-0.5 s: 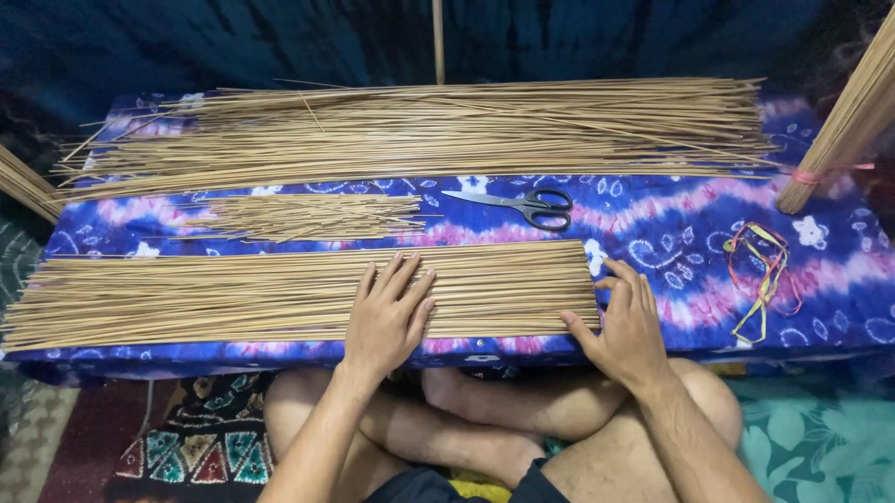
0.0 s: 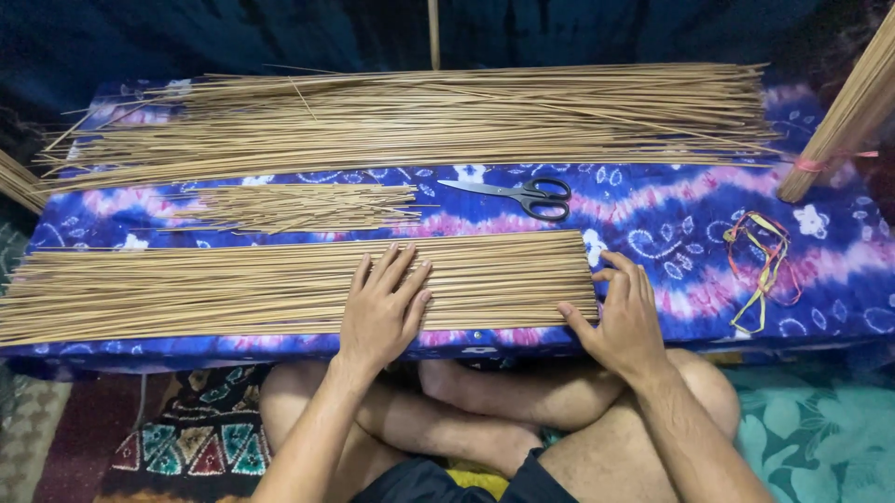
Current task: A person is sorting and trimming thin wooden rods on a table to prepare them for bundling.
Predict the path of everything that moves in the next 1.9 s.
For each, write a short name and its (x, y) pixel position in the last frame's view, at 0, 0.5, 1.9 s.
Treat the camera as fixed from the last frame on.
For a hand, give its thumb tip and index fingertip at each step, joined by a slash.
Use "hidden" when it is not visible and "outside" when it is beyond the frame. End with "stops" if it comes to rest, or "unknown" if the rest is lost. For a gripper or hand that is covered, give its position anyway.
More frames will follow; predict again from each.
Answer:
left hand: (430, 290)/(432, 262) (430, 290)/(426, 259) (409, 253)/(404, 229)
right hand: (562, 307)/(597, 280) (556, 317)/(599, 264) (565, 255)/(580, 217)

